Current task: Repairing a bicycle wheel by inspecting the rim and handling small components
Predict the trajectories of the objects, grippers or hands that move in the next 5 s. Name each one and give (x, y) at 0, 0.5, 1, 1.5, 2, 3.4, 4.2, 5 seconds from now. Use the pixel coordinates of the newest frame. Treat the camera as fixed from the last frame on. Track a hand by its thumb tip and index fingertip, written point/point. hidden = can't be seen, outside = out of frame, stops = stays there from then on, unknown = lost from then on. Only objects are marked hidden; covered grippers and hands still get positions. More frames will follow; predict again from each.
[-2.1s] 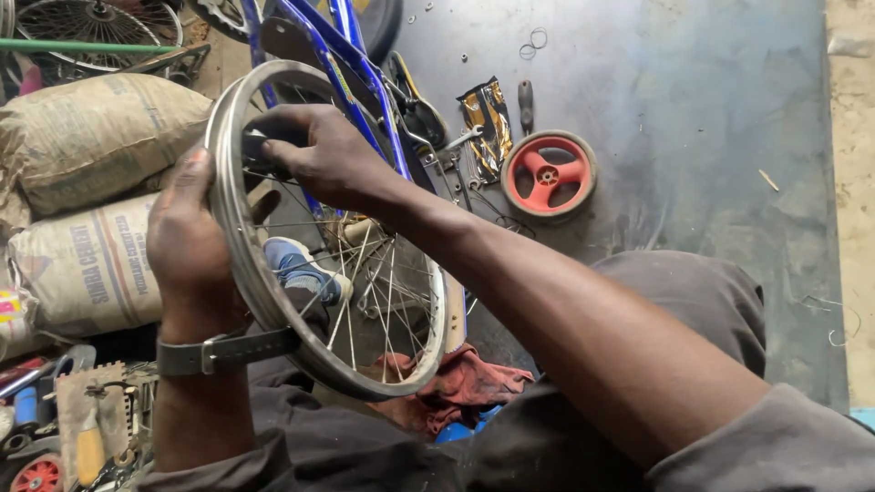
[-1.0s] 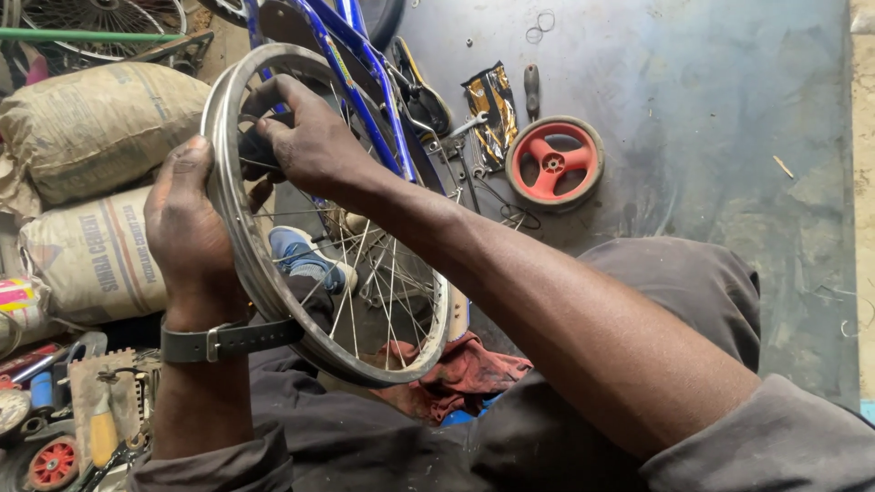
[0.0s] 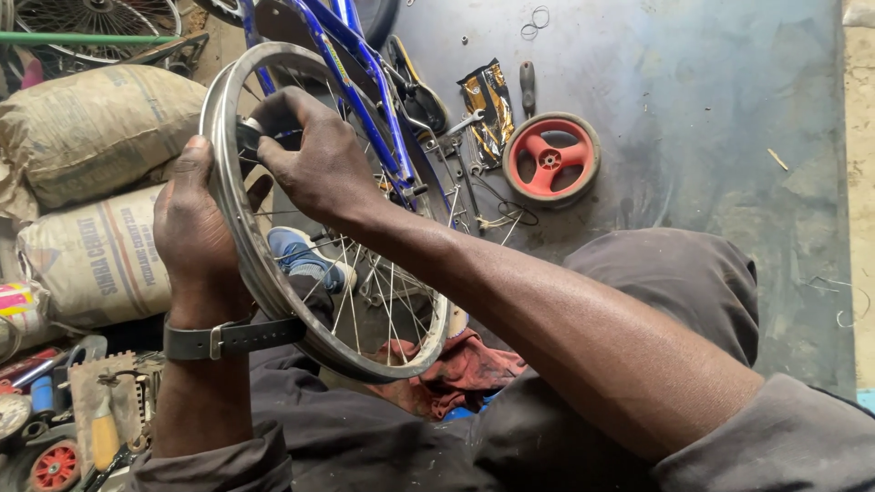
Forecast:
round metal spoke wrench: (252, 137) (247, 145) (269, 125) (294, 119) (294, 122) (274, 123) (245, 131) (244, 135)
left hand: (192, 140)/(230, 141) (188, 149)/(229, 136) (191, 150)/(227, 165) (188, 146)/(225, 170) (192, 139)/(224, 166) (195, 126)/(230, 143) (193, 122)/(225, 132) (192, 129)/(224, 117)
right hand: (255, 136)/(251, 130) (238, 147)/(247, 145) (277, 116)/(272, 115) (311, 108)/(283, 101) (319, 108)/(280, 103) (271, 126)/(263, 102) (240, 125)/(245, 127) (234, 127)/(240, 133)

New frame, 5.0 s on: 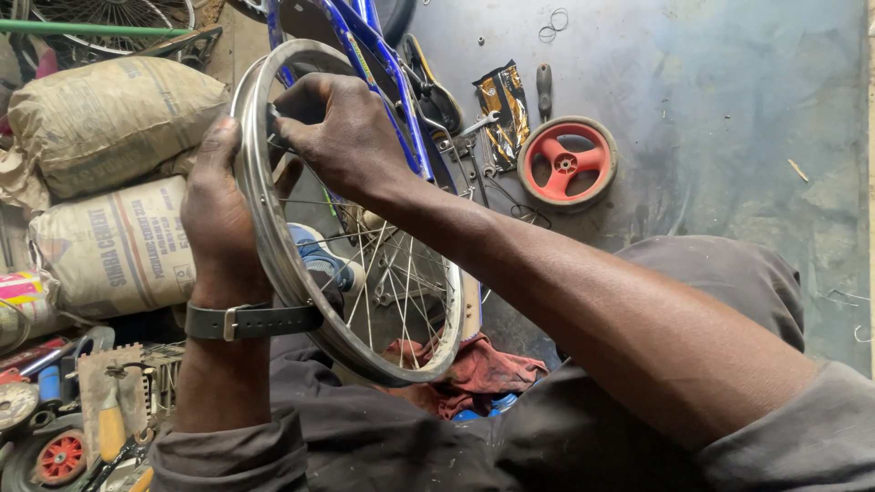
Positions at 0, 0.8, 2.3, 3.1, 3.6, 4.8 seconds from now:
silver spoked bicycle wheel without tire: (351, 213) (340, 218) (250, 250) (272, 240) (307, 226) (276, 247)
round metal spoke wrench: (276, 127) (274, 143) (288, 225) (264, 228) hidden (304, 208)
left hand: (226, 119)/(257, 107) (222, 147)/(244, 136) (215, 253)/(216, 210) (209, 233)/(227, 195) (218, 205)/(242, 175) (224, 225)/(248, 223)
right hand: (267, 118)/(272, 124) (263, 139)/(248, 116) (275, 193)/(253, 184) (269, 234)/(230, 217) (295, 210)/(267, 199) (297, 241)/(253, 191)

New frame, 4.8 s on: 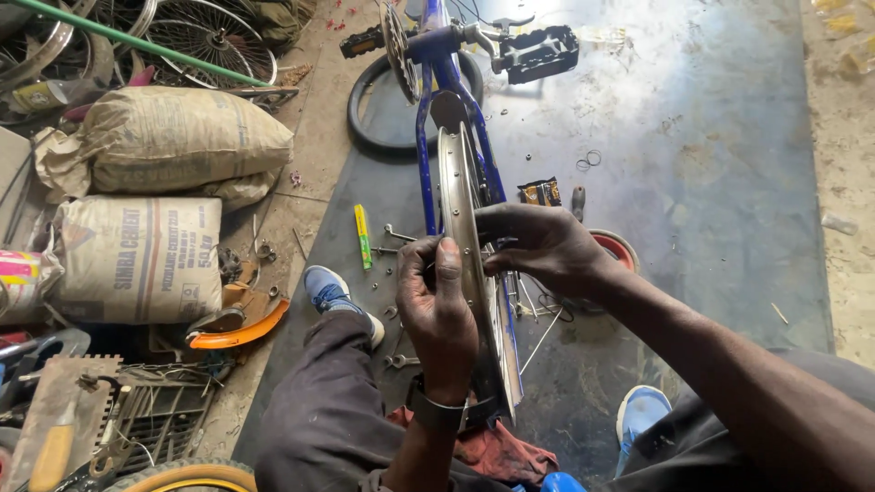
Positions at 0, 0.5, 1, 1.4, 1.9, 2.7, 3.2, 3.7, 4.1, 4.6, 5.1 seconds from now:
silver spoked bicycle wheel without tire: (479, 271) (471, 271) (461, 286) (454, 293) (448, 305) (445, 304) (445, 312) (453, 306) (470, 286) (463, 274) (467, 277)
round metal spoke wrench: (500, 246) (497, 265) hidden hidden hidden hidden (496, 238) hidden hidden hidden hidden
left hand: (446, 244)/(455, 247) (453, 273)/(446, 252) (449, 280)/(446, 252) (443, 279)/(450, 250) (432, 305)/(443, 250) (440, 326)/(454, 286) (440, 319)/(447, 294) (457, 320)/(448, 279) (467, 302)/(458, 269) (462, 295)/(451, 262) (461, 298)/(451, 263)
right hand: (482, 271)/(463, 224) (465, 258)/(488, 261) (481, 268)/(473, 268) (473, 274)/(475, 280) (467, 262)/(467, 258) (479, 236)/(460, 224) (509, 236)/(506, 220) (473, 293)/(475, 274) (474, 281)/(483, 264) (460, 279)/(469, 252) (470, 265)/(467, 244)

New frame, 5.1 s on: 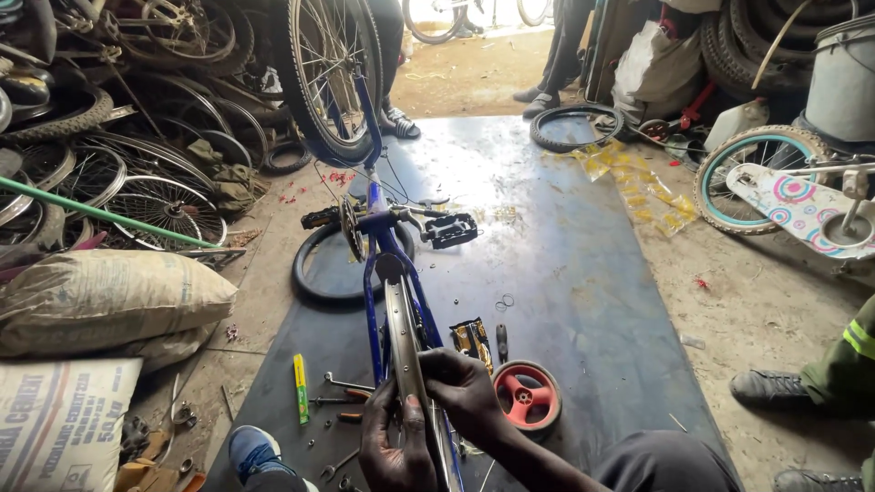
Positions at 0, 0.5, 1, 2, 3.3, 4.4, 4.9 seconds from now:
silver spoked bicycle wheel without tire: (412, 387) (431, 393) (423, 396) (433, 391) (421, 389) (428, 386) (447, 373)
left hand: (408, 404)/(398, 377) (410, 404)/(398, 381) (408, 400)/(394, 368) (412, 393)/(412, 396) (409, 401)/(396, 375) (412, 387)/(400, 371) (410, 342)/(404, 332)
right hand: (413, 381)/(410, 363) (424, 380)/(415, 356) (414, 386)/(409, 364) (417, 380)/(410, 365) (419, 392)/(409, 373) (434, 377)/(408, 369) (421, 346)/(410, 332)

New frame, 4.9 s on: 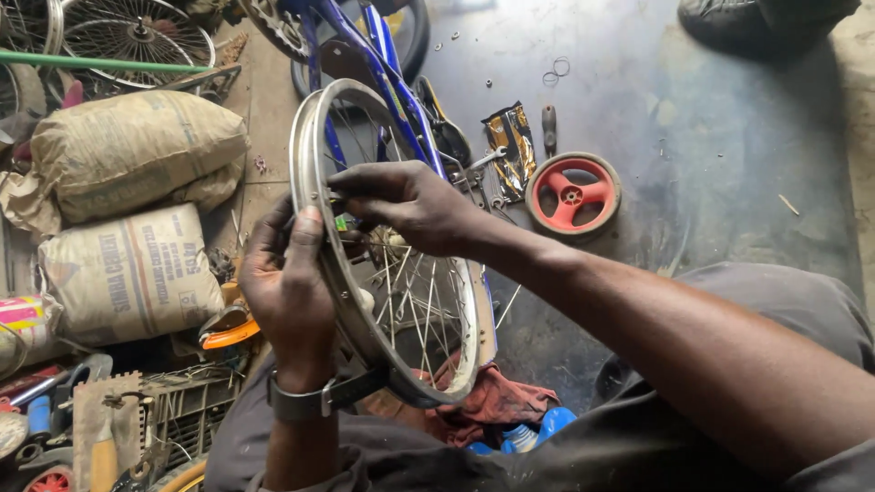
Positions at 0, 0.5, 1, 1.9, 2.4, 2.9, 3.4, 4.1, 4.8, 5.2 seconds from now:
silver spoked bicycle wheel without tire: (386, 243) (402, 237) (397, 246) (320, 277) (294, 296) (279, 307) (275, 326) (279, 312) (278, 309) (292, 306)
round metal spoke wrench: (335, 202) (338, 171) (338, 183) hidden hidden hidden hidden hidden hidden (353, 271)
left hand: (313, 212)/(306, 195) (307, 168)/(323, 158) (314, 179)/(318, 167) (304, 280)/(322, 248) (284, 303)/(296, 261) (279, 317)/(257, 260) (267, 332)/(271, 296) (292, 352)/(270, 300) (290, 351)/(272, 289) (305, 347)/(269, 287)
right hand: (343, 209)/(323, 190) (340, 184)/(328, 161) (330, 174)/(322, 153) (331, 212)/(321, 217) (330, 263)/(306, 232) (346, 230)/(323, 205) (323, 252)/(310, 245) (318, 269)/(307, 261) (356, 279)/(335, 253) (325, 285)/(333, 263)

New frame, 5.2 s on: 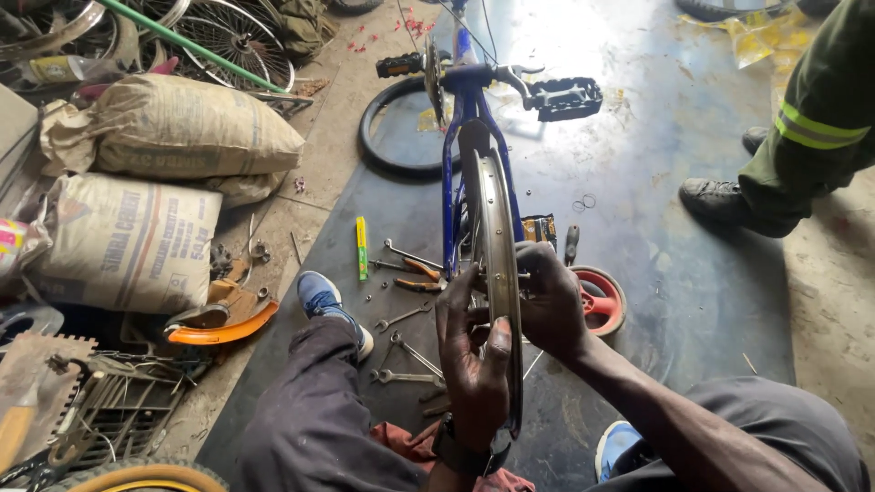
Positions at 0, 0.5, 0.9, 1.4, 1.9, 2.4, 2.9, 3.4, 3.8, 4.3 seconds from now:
silver spoked bicycle wheel without tire: (496, 287) (493, 290) (496, 286) (492, 286) (491, 292) (480, 298) (481, 297) (494, 288) (497, 285) (494, 292)
round metal spoke wrench: (524, 280) (528, 286) (533, 260) (595, 208) (585, 214) (578, 215) (571, 216) (569, 211) (567, 209) (574, 210)
left hand: (498, 323)/(478, 268) (487, 334)/(477, 280) (490, 315)/(500, 284) (489, 402)/(486, 410) (465, 354)/(473, 328) (466, 360)/(467, 313) (479, 369)/(487, 337) (501, 441)/(485, 399) (499, 445)/(497, 411) (483, 385)/(481, 333)
right hand: (488, 285)/(510, 269) (495, 278)/(496, 269) (532, 251)/(529, 240) (595, 198)/(594, 191) (585, 201)/(581, 199) (579, 202)/(576, 200) (572, 201)/(570, 202) (569, 200)/(568, 201) (569, 199)/(567, 200) (578, 200)/(573, 200)

